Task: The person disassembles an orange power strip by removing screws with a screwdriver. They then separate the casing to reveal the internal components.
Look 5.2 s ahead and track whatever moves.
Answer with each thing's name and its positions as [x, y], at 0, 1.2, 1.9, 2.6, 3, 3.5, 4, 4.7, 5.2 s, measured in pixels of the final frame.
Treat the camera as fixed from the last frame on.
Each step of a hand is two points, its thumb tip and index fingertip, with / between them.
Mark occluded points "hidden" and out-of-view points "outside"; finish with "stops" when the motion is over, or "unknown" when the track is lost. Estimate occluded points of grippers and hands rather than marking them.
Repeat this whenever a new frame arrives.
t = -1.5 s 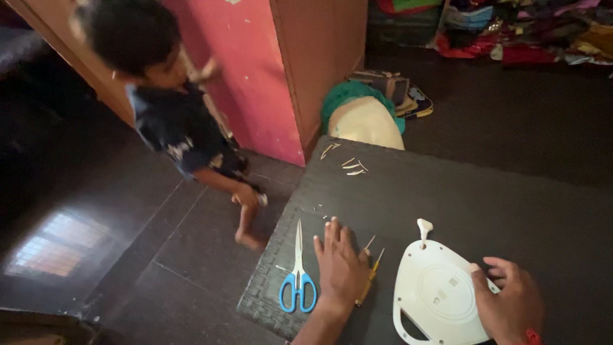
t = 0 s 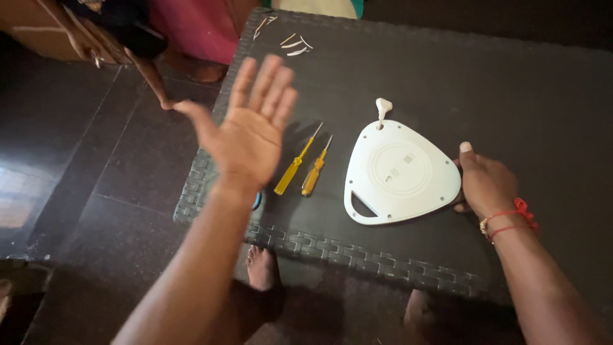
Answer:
white and blue power strip: [400, 172] [408, 186] [408, 176] [465, 166] [418, 175] [428, 165] [543, 112] [570, 110] [539, 94]
left hand: [176, 104]/[254, 59] [387, 179]/[381, 152] [318, 115]/[341, 110] [353, 130]/[385, 147] [398, 198]/[371, 139] [425, 216]/[415, 142] [533, 156]/[526, 87] [550, 110]/[536, 73] [571, 217]/[573, 208]
right hand: [466, 142]/[449, 168] [459, 149]/[440, 174] [466, 143]/[452, 177] [460, 182]/[484, 159] [472, 170]/[472, 167] [512, 158]/[511, 180] [517, 163]/[522, 185] [526, 185]/[523, 203] outside

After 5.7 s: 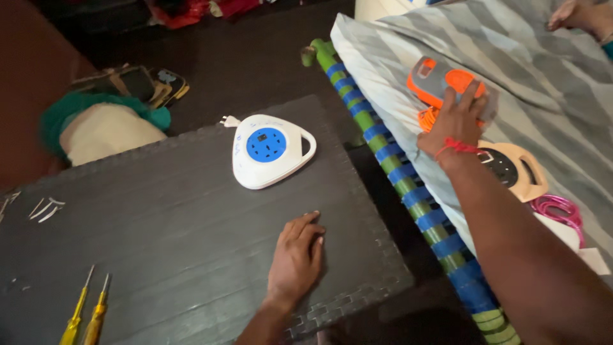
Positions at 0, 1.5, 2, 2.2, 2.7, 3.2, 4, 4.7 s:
orange and grey power strip: [452, 88] [350, 148] [261, 254] [241, 252] [196, 266] [196, 266] [196, 266] [224, 258]
orange cable with plug: [428, 119] [336, 233] [216, 297] [192, 307] [159, 318] [113, 316] [136, 309] [106, 318]
left hand: [319, 239]/[320, 232] [313, 242]/[308, 222] [226, 304]/[228, 292] [226, 296]/[229, 286] [224, 295]/[220, 290] [202, 297]/[197, 285] [182, 286]/[178, 277] [171, 294]/[161, 266]
right hand: [424, 138]/[451, 88] [353, 202]/[366, 181] [255, 274]/[270, 254] [246, 285]/[259, 258] [221, 287]/[234, 267] [197, 268]/[196, 252] [200, 246]/[195, 241] [256, 214]/[265, 205]

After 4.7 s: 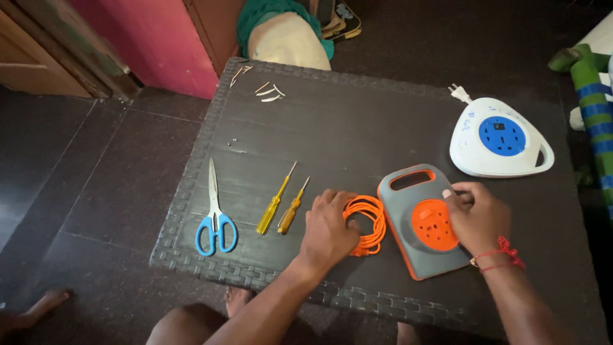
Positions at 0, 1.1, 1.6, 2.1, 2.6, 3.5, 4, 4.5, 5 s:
orange cable with plug: [365, 224] [339, 225] [346, 223] [350, 235] [363, 236] [350, 222] [342, 216] [344, 229] [345, 227]
left hand: [350, 222]/[354, 194] [356, 274]/[358, 227] [334, 206]/[348, 214] [348, 215]/[347, 219] [341, 218]/[353, 217] [337, 220]/[337, 206] [324, 211]/[331, 205] [330, 211]/[339, 212] [334, 213]/[347, 214]
right hand: [443, 195]/[453, 190] [434, 186]/[428, 171] [386, 215]/[372, 201] [365, 225]/[372, 215] [396, 201]/[395, 200] [353, 250]/[355, 224] [355, 244]/[367, 233] [422, 189]/[435, 205] [397, 194]/[402, 161]

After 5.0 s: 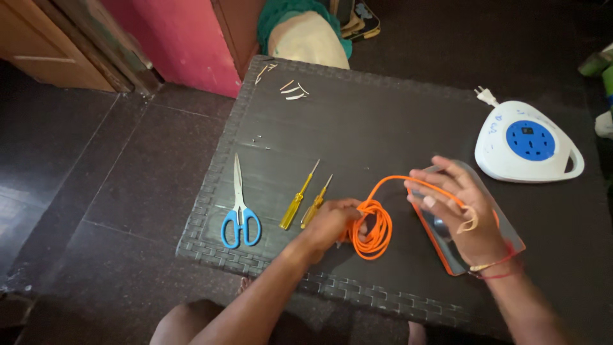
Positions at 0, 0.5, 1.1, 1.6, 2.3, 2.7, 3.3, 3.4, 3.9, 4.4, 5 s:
orange cable with plug: [372, 227] [373, 224] [365, 248] [370, 238] [374, 254] [392, 234] [424, 231] [403, 231] [370, 224] [374, 250] [375, 216]
left hand: [360, 213]/[372, 214] [359, 223]/[372, 210] [371, 258]/[368, 232] [361, 249]/[371, 226] [372, 240]/[372, 236] [342, 209]/[345, 208] [345, 207]/[344, 195] [368, 215]/[374, 213] [349, 225]/[356, 205] [358, 237]/[356, 215] [340, 205]/[343, 179]
right hand: [428, 196]/[433, 163] [456, 199]/[442, 169] [373, 254]/[383, 237] [392, 238]/[395, 226] [376, 232]/[369, 222] [405, 229]/[400, 218] [450, 225]/[432, 196] [429, 221]/[417, 196] [388, 236]/[386, 211] [446, 203]/[448, 199] [464, 213]/[444, 209]

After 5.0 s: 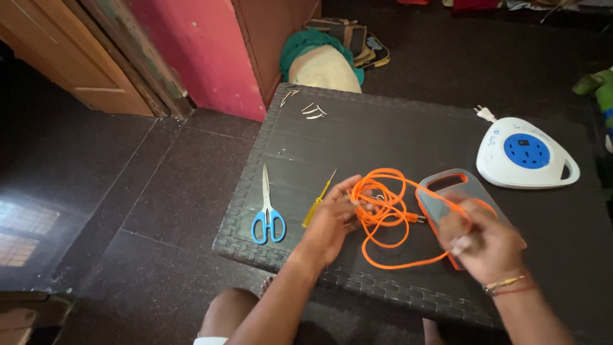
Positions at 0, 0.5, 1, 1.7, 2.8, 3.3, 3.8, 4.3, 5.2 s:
orange and grey power strip: [465, 213] [465, 213] [509, 216] [508, 217] [508, 217] [508, 217] [508, 217] [529, 237] [552, 248]
orange cable with plug: [385, 208] [393, 227] [393, 235] [403, 241] [403, 241] [403, 241] [403, 241] [420, 237] [406, 223]
long yellow screwdriver: [319, 199] [319, 199] [319, 199] [329, 198] [294, 193] [273, 186] [276, 210] stops
short amber screwdriver: [338, 202] [338, 202] [338, 202] hidden [305, 182] [280, 195] [283, 202] stops
blue-handled scissors: [267, 208] [267, 208] [267, 208] [267, 208] [262, 196] [256, 199] [261, 206] stops
left hand: [355, 201]/[356, 181] [378, 223]/[382, 204] [383, 240]/[378, 205] [323, 218]/[310, 207] [300, 204]/[288, 195] [290, 203]/[291, 202] [364, 238]/[361, 212] [410, 265]/[412, 224] [409, 228]/[394, 214]
right hand: [465, 207]/[447, 204] [434, 213]/[434, 207] [465, 224]/[466, 222] [336, 205]/[337, 189] [306, 202]/[308, 193] [342, 220]/[345, 199] [482, 239]/[510, 213] [468, 247]/[488, 232] [412, 235]/[417, 209]

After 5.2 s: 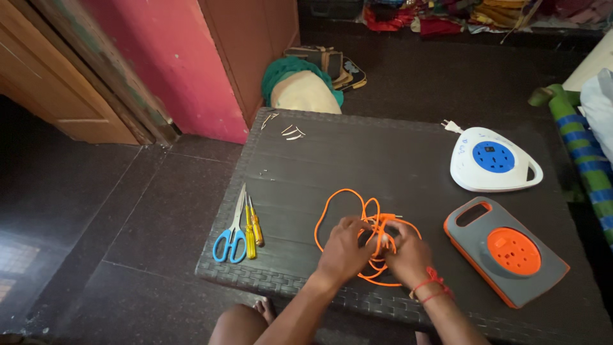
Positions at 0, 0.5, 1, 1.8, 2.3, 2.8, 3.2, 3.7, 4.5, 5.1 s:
orange cable with plug: [376, 237] [370, 217] [376, 227] [349, 217] [351, 225] [341, 219] [335, 220] [340, 218] [336, 218] [332, 216]
left hand: [378, 241]/[365, 229] [341, 219]/[348, 211] [370, 228]/[363, 218] [313, 187]/[321, 208] [345, 230]/[342, 214] [335, 225]/[314, 184] [339, 250]/[337, 225] [342, 227]/[339, 222] [351, 230]/[343, 201] [363, 235]/[370, 223]
right hand: [385, 248]/[388, 222] [403, 215]/[391, 200] [396, 219]/[384, 202] [376, 249]/[389, 232] [383, 245]/[399, 213] [374, 224]/[375, 224] [368, 227]/[383, 208] [403, 202]/[397, 195] [366, 231]/[369, 230] [371, 223]/[369, 238]

